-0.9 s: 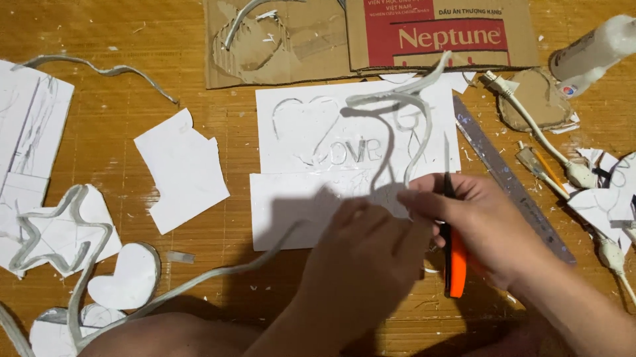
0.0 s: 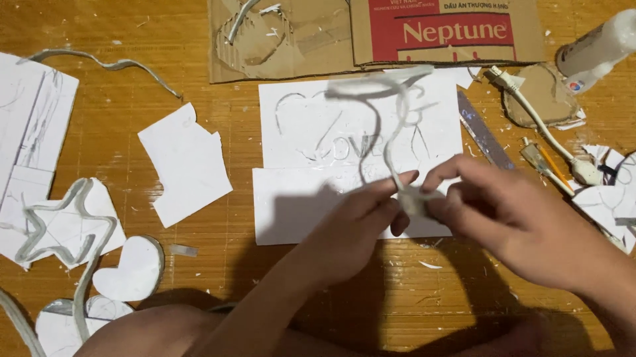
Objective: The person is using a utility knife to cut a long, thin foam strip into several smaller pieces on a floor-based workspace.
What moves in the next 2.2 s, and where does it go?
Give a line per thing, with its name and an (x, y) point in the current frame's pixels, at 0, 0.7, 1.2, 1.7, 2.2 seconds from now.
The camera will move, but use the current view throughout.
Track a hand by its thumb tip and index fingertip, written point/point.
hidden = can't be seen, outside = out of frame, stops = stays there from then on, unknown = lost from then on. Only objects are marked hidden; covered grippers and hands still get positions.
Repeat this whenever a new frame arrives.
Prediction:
orange utility knife: (439, 206) (454, 195) (449, 202) (444, 201) (441, 201)
left hand: (397, 197)/(418, 176) (400, 211)/(386, 230) (397, 211)/(394, 227) (395, 207)/(385, 229) (393, 208)/(391, 223)
right hand: (437, 203)/(423, 207) (420, 201)/(407, 200) (415, 207)/(404, 199) (414, 204)/(401, 199) (413, 202)/(400, 200)

